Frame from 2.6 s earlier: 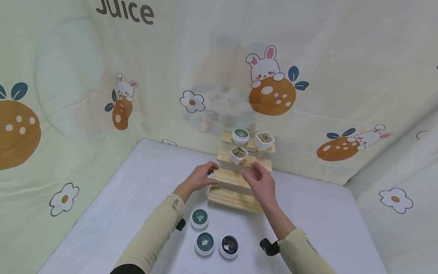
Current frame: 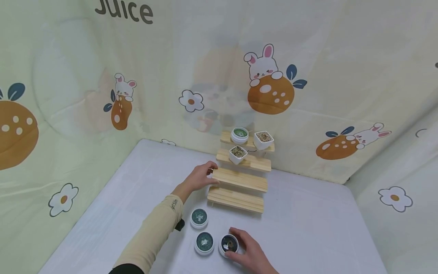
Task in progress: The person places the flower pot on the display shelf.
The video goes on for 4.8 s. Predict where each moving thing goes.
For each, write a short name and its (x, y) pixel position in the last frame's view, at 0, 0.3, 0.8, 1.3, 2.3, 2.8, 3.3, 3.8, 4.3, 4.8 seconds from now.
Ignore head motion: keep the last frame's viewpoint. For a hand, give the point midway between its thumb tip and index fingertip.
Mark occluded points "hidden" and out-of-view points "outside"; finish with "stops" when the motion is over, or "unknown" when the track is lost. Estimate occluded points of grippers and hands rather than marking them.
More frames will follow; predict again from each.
round white pot with black top: (229, 245) (229, 245) (229, 246) (231, 240) (244, 209) (254, 192) (262, 173) (265, 166) (264, 162) (261, 161)
right hand: (234, 236) (233, 238) (232, 238) (233, 234) (248, 205) (257, 189) (266, 170) (269, 162) (268, 158) (265, 157)

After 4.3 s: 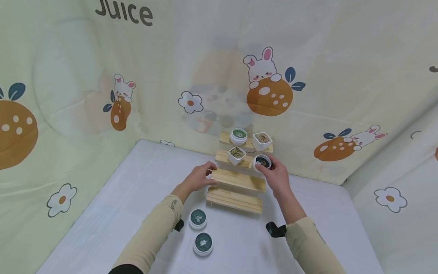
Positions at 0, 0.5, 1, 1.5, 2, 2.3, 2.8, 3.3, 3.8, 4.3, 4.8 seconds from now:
right hand: (266, 159) (264, 158) (263, 158) (263, 158) (263, 158) (268, 160) (270, 167) (268, 175) (251, 186) (231, 198) (219, 204)

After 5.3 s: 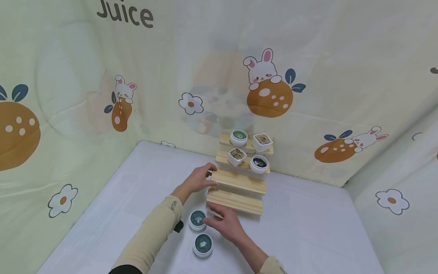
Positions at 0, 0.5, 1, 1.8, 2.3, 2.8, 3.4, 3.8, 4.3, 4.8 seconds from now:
round white pot with teal top: (198, 220) (198, 220) (198, 220) (198, 220) (198, 220) (199, 220) (204, 219) (211, 212) (218, 204) (220, 201)
right hand: (214, 207) (210, 210) (207, 212) (205, 213) (204, 213) (205, 214) (209, 213) (216, 207) (223, 200) (225, 197)

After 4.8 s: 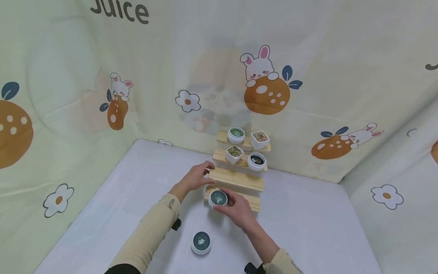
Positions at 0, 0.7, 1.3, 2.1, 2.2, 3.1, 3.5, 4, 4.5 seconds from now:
round white pot with teal top: (218, 199) (225, 189) (229, 180) (228, 175) stops
right hand: (223, 195) (230, 184) (234, 177) (233, 171) (233, 171) (235, 171) (240, 178) (240, 194) (233, 205)

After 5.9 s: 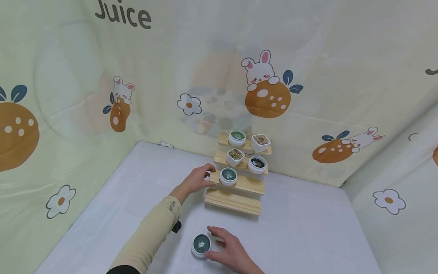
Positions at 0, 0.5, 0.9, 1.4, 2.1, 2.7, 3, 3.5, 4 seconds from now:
round white pot with teal top: (201, 245) (201, 245) (201, 245) (201, 245) (216, 224) (233, 204) (241, 196) (249, 188) (251, 184)
right hand: (213, 235) (211, 240) (208, 239) (207, 237) (221, 219) (238, 199) (245, 192) (253, 184) (256, 180)

